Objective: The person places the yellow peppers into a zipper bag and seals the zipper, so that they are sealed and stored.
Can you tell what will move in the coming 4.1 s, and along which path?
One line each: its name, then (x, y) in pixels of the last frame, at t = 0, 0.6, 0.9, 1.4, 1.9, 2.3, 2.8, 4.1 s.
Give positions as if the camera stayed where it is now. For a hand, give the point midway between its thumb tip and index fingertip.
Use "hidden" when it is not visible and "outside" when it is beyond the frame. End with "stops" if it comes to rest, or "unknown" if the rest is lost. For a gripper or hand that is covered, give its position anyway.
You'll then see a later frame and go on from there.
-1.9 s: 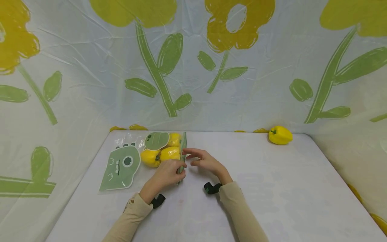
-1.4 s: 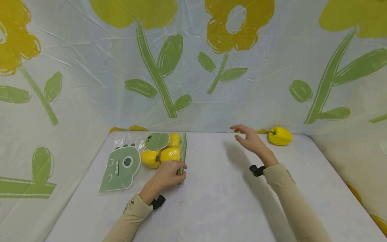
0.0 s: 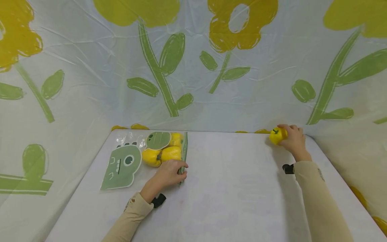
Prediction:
yellow bell pepper: (279, 135) (266, 113) (248, 112) (205, 137) (192, 151) (190, 152) (188, 152) (175, 153)
yellow bell pepper: (171, 154) (171, 154) (171, 154) (171, 154) (171, 154) (171, 154) (168, 155) (155, 160)
yellow bell pepper: (151, 157) (151, 157) (151, 157) (151, 157) (151, 157) (151, 157) (149, 158) (141, 160)
yellow bell pepper: (175, 140) (175, 140) (175, 140) (175, 140) (175, 140) (175, 140) (175, 140) (141, 143)
right hand: (281, 135) (268, 109) (252, 106) (209, 132) (196, 145) (197, 147) (195, 149) (190, 156)

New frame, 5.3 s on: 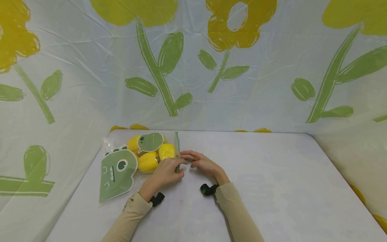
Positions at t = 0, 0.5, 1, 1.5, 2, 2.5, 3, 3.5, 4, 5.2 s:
clear zipper bag with green dinosaur print: (141, 163) (141, 163) (147, 161) (156, 159) stops
yellow bell pepper: (167, 152) (169, 151) (176, 152) (183, 153) stops
yellow bell pepper: (148, 162) (148, 162) (153, 162) (163, 160) stops
yellow bell pepper: (135, 145) (135, 144) (141, 144) (152, 140) stops
left hand: (185, 169) (184, 168) (189, 171) (199, 172) (199, 173) (192, 179) (194, 180) stops
right hand: (187, 161) (183, 147) (187, 145) (193, 148) (198, 147) (201, 179) (200, 182) (197, 186) (196, 170) (198, 148)

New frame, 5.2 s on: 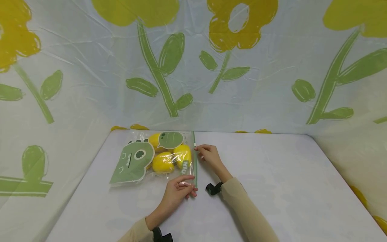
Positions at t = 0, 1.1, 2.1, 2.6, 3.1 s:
clear zipper bag with green dinosaur print: (157, 159) (156, 159) (156, 159) (157, 159) (188, 158)
yellow bell pepper: (182, 155) (182, 155) (182, 155) (183, 156) (212, 155)
yellow bell pepper: (163, 163) (163, 163) (163, 163) (164, 163) (194, 162)
yellow bell pepper: (155, 141) (155, 141) (155, 141) (156, 141) (183, 140)
left hand: (196, 183) (196, 184) (140, 150) (132, 154) (162, 153)
right hand: (198, 149) (195, 141) (195, 152) (196, 153) (225, 151)

